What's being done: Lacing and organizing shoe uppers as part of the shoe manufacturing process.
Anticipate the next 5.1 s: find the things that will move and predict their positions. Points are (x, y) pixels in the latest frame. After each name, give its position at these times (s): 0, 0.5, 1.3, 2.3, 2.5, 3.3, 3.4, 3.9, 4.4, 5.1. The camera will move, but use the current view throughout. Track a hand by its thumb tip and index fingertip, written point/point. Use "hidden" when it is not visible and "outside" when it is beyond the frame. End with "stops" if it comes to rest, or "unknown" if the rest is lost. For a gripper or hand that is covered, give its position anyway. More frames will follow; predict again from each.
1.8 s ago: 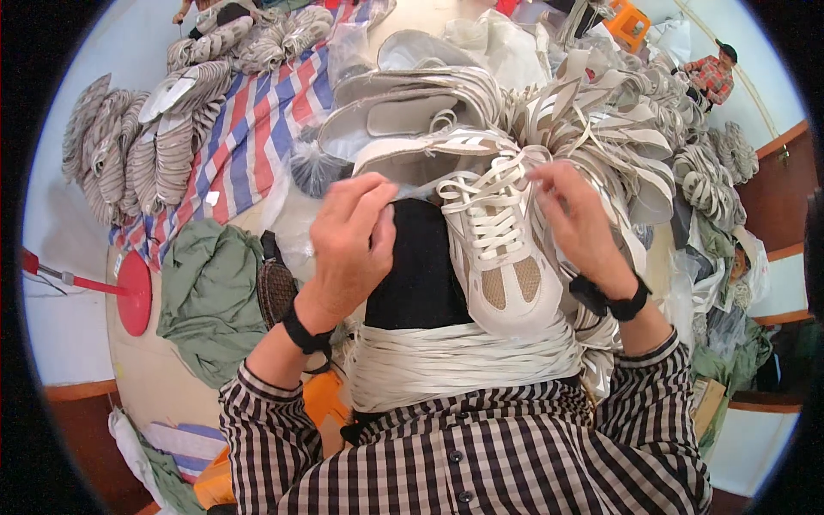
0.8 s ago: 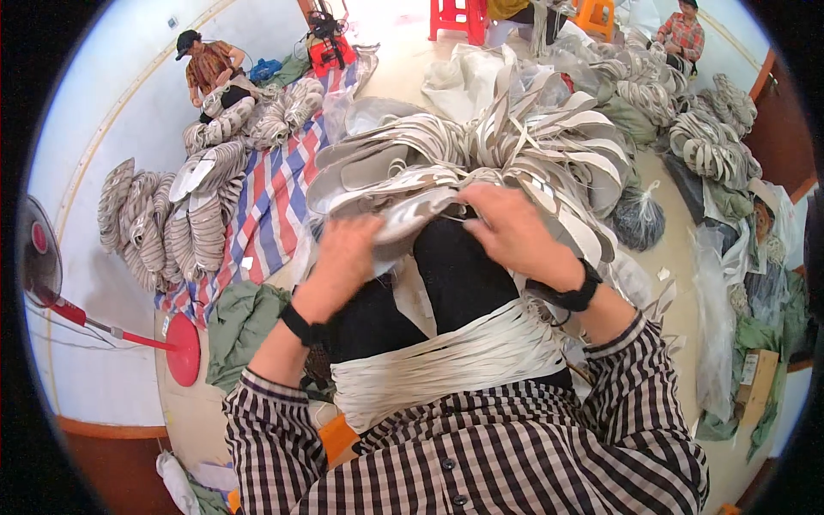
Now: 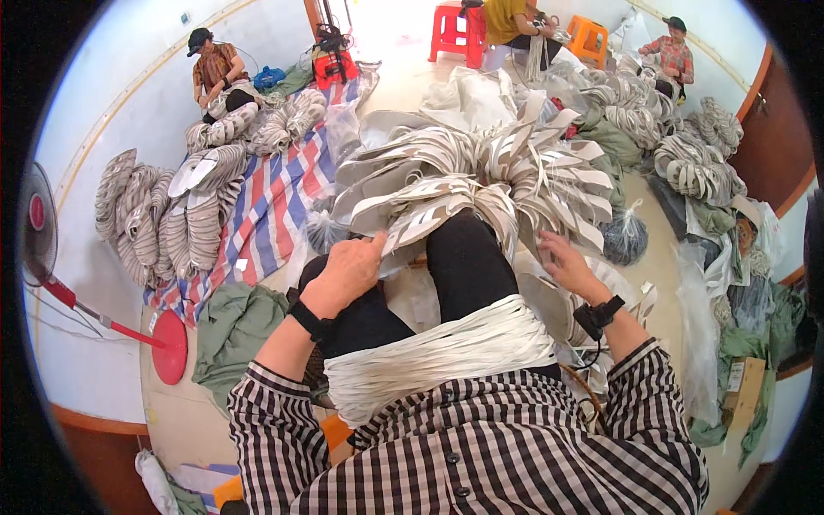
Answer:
bundle of laced beige shoe uppers: (476, 183) (464, 189) (471, 204) (476, 199) (477, 167) (436, 206) (436, 210) (440, 229) (438, 231) (431, 225)
left hand: (375, 257)/(380, 237) (390, 295)/(396, 261) (450, 284)/(445, 277) (440, 274)/(432, 278) (435, 269)/(430, 271) (428, 358)/(438, 339) (435, 353)/(449, 335) (431, 316)/(454, 298) (449, 315)/(470, 290) (460, 269)/(468, 247)
right hand: (550, 260)/(544, 243) (471, 121)/(469, 122) (501, 160)/(504, 159) (517, 162)/(512, 161) (517, 121)/(515, 121) (473, 255)/(465, 235) (459, 261)/(455, 243) (438, 333)/(431, 319) (443, 310)/(441, 295) (553, 220)/(546, 210)

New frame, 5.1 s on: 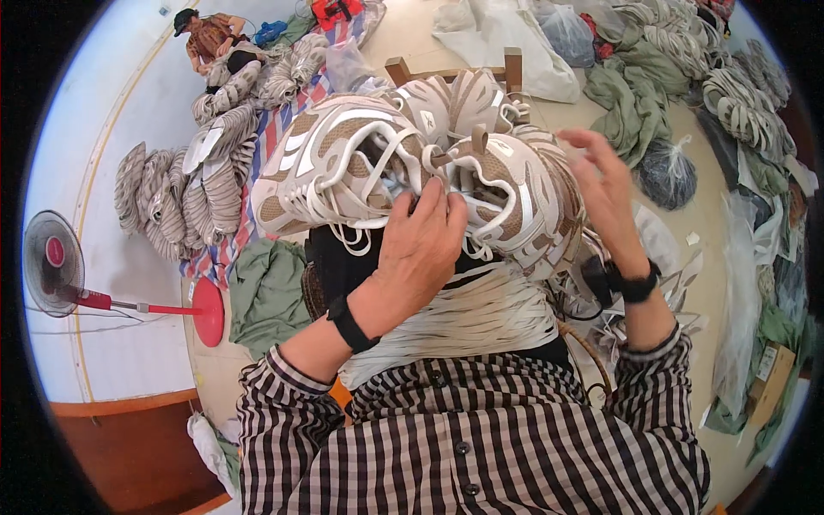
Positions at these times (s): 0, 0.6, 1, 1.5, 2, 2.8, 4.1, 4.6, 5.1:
bundle of laced beige shoe uppers: (425, 167) (453, 172) (445, 186) (432, 210) (403, 186) (374, 213) (340, 244) (364, 263) (349, 262)
left hand: (449, 225)/(457, 198) (399, 313)/(400, 294) (391, 347)/(403, 328) (388, 345)/(399, 328) (391, 373)/(409, 357) (344, 348)/(345, 332) (501, 378)/(504, 319) (468, 384)/(451, 348) (457, 320)/(450, 254)
right hand: (573, 163)/(565, 148) (553, 230)/(546, 200) (537, 70)/(467, 17) (424, 103)/(419, 69) (436, 172)/(456, 140) (442, 29)/(450, 3) (282, 27)/(358, 20) (551, 246)/(595, 213) (533, 213)/(563, 194)

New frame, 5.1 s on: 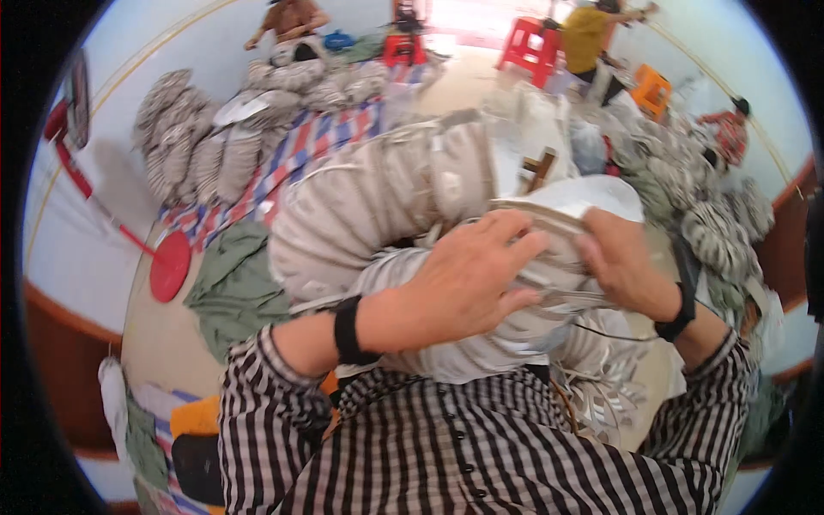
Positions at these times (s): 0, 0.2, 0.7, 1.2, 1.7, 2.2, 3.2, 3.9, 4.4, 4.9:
bundle of laced beige shoe uppers: (444, 238) (446, 248) (452, 226) (467, 213) (464, 228) (468, 219) (479, 211) (409, 169) (254, 193) (259, 237)
left hand: (526, 293)/(548, 241) (412, 279)/(425, 242) (355, 302)/(369, 285) (386, 252)/(404, 246) (377, 262)/(387, 249) (373, 271)/(376, 268) (414, 260)/(422, 254) (333, 229)/(333, 202) (237, 269)/(233, 264) (283, 284)/(284, 282)
right hand: (576, 244)/(593, 239) (606, 213)/(606, 217) (608, 189)/(595, 179) (635, 199)/(629, 174) (644, 233)/(646, 226) (652, 215)/(649, 197) (641, 191)/(636, 180) unknown

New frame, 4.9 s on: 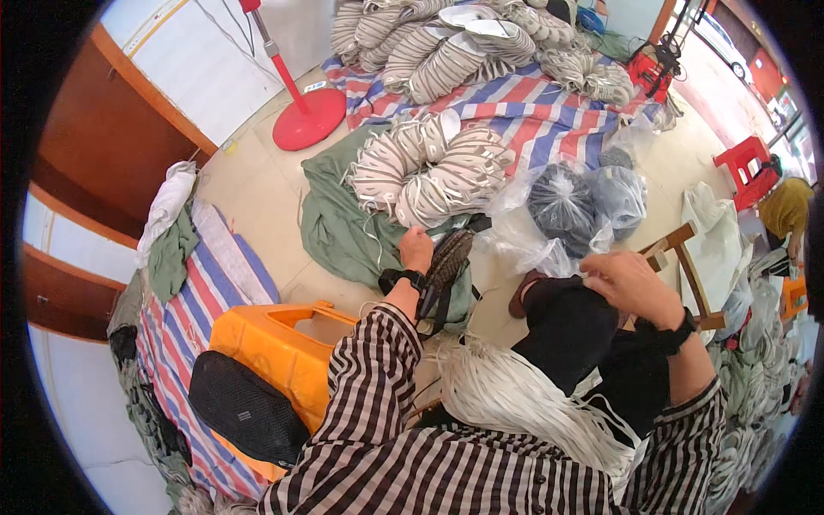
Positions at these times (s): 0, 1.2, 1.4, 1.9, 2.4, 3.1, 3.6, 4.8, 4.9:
bundle of unlaced beige shoe uppers: (296, 512) (296, 512) (296, 512) (296, 512) (312, 511) (315, 494) (313, 493) outside outside
left hand: (424, 232)/(424, 229) (639, 390)/(638, 392) (668, 371)/(663, 368) (638, 270)/(636, 265) (643, 302)/(633, 289) (644, 304)/(629, 292) (652, 284)/(639, 275) (641, 300)/(634, 291) (640, 291)/(634, 287)
right hand: (593, 284)/(592, 273) outside outside (517, 510)/(514, 505) outside outside outside outside outside

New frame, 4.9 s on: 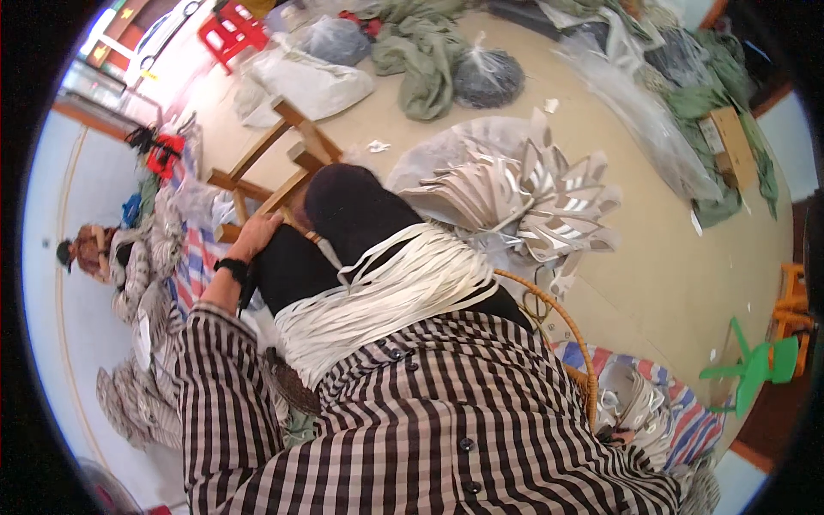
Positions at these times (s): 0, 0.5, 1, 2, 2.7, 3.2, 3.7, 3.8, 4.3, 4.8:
bundle of unlaced beige shoe uppers: (633, 409) hidden hidden hidden hidden (695, 279) (596, 60) (509, 41) (233, 187) (223, 193)
left hand: (275, 223)/(278, 225) (308, 206)/(301, 210) (307, 200)/(302, 205) (313, 194)/(312, 199) (312, 197)/(312, 201) (290, 209)/(287, 213) (289, 224)/(288, 220) (279, 241)/(276, 237) (271, 278)/(260, 267) (263, 293)/(249, 282)
right hand: (610, 333)/(614, 333) (506, 239)/(512, 231) (464, 197)/(470, 183) (469, 125)/(477, 87) (528, 168)/(531, 112) unknown

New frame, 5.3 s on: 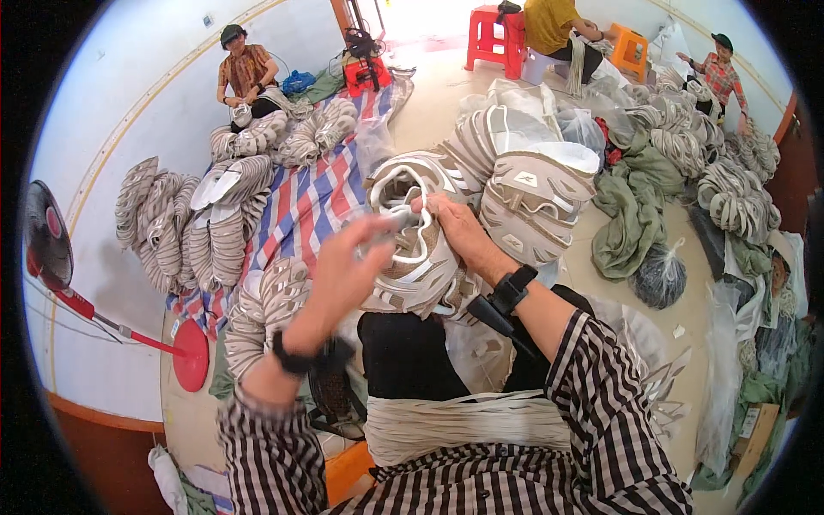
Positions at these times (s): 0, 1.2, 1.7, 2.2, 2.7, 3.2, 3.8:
bundle of unlaced beige shoe uppers: (470, 212) (450, 252) (421, 269) (398, 290) (384, 432) (380, 445) (510, 304)
left hand: (391, 250)/(398, 240) (347, 264)/(351, 261) (262, 301)/(267, 297) (283, 316)/(289, 311) outside/(237, 505) (207, 510)/(202, 468) (560, 146)/(541, 167)
right hand: (433, 203)/(416, 207) (537, 219)/(538, 215) (472, 269)/(477, 246) (488, 279)/(492, 263) (532, 367)/(522, 343) (461, 368)/(453, 347) (679, 240)/(655, 214)

